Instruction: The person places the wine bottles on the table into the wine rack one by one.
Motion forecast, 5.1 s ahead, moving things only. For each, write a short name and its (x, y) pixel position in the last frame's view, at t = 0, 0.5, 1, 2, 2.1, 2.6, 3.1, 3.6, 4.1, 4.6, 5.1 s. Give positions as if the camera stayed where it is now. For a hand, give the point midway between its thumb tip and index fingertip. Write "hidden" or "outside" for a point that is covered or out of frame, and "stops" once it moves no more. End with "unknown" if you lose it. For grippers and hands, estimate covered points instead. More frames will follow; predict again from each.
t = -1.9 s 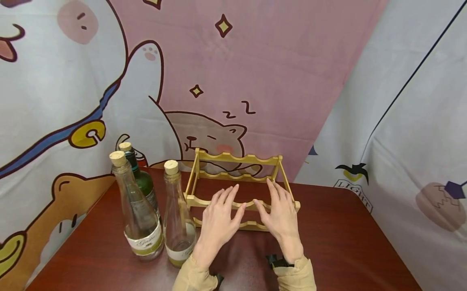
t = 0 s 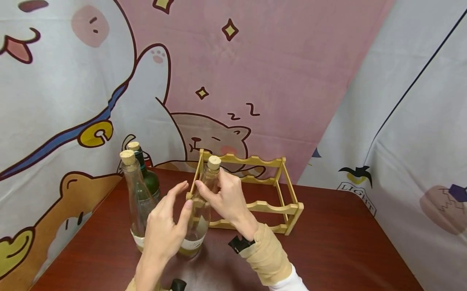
clear corked wine bottle with white and gold label: (198, 214) (216, 207) (239, 206) (260, 209) (260, 209) (259, 211) (255, 211) (251, 212) (250, 214) (249, 214) (249, 217)
left hand: (190, 192) (215, 204) (231, 218) (250, 224) (250, 224) (244, 223) (241, 222) (238, 221) stops
right hand: (203, 180) (233, 177) (272, 176) (305, 181) (305, 181) (304, 184) (301, 186) (297, 191) (299, 200) (300, 211) (291, 211)

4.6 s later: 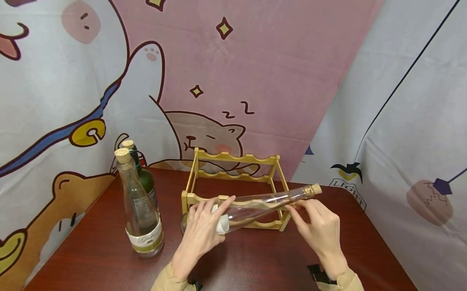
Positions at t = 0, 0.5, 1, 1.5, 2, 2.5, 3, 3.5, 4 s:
clear corked wine bottle with white and gold label: (245, 211) (245, 214) (245, 216) (245, 219) (246, 221) (248, 223) (250, 224) (252, 225) (256, 227)
left hand: (231, 219) (231, 219) (232, 220) (233, 222) (234, 223) (236, 223) (237, 223) (239, 224) (244, 228)
right hand: (294, 206) (286, 207) (282, 209) (282, 213) (287, 221) (287, 227) (290, 229) (291, 232) (296, 236)

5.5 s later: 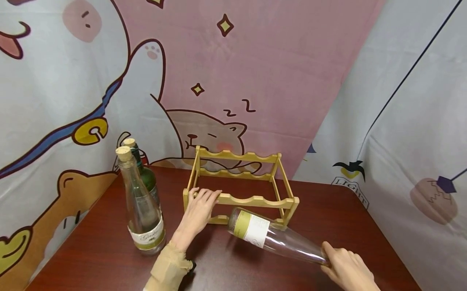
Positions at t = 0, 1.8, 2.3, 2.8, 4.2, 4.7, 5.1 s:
clear corked wine bottle with white and gold label: (276, 238) hidden hidden (284, 233) (270, 212) (269, 206) (269, 204)

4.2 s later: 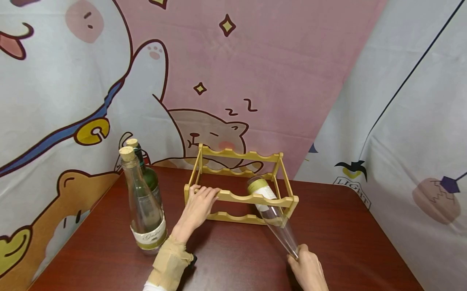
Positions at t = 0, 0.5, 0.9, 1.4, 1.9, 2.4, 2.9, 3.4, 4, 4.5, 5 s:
clear corked wine bottle with white and gold label: (272, 212) (271, 206) (271, 204) (271, 201) (270, 199) (269, 198) (268, 197) (268, 197) (266, 197) stops
right hand: (297, 259) (290, 250) (287, 243) (283, 236) (280, 234) (278, 230) (276, 228) (275, 226) (275, 222) (272, 222) (271, 222)

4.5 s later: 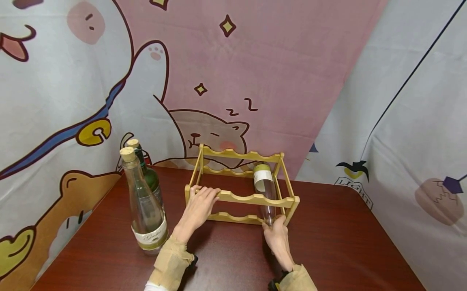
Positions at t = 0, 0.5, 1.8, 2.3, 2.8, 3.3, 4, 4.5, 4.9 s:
right hand: (273, 222) (272, 222) (268, 224) (268, 223) (270, 227) (269, 231) stops

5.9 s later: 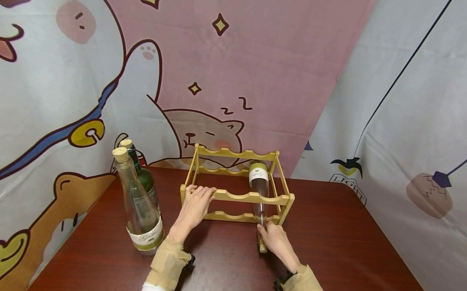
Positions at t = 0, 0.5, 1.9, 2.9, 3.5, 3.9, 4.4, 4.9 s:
right hand: (264, 230) (266, 231) (267, 227) (274, 211) (264, 213) (249, 209) (236, 209) (229, 209)

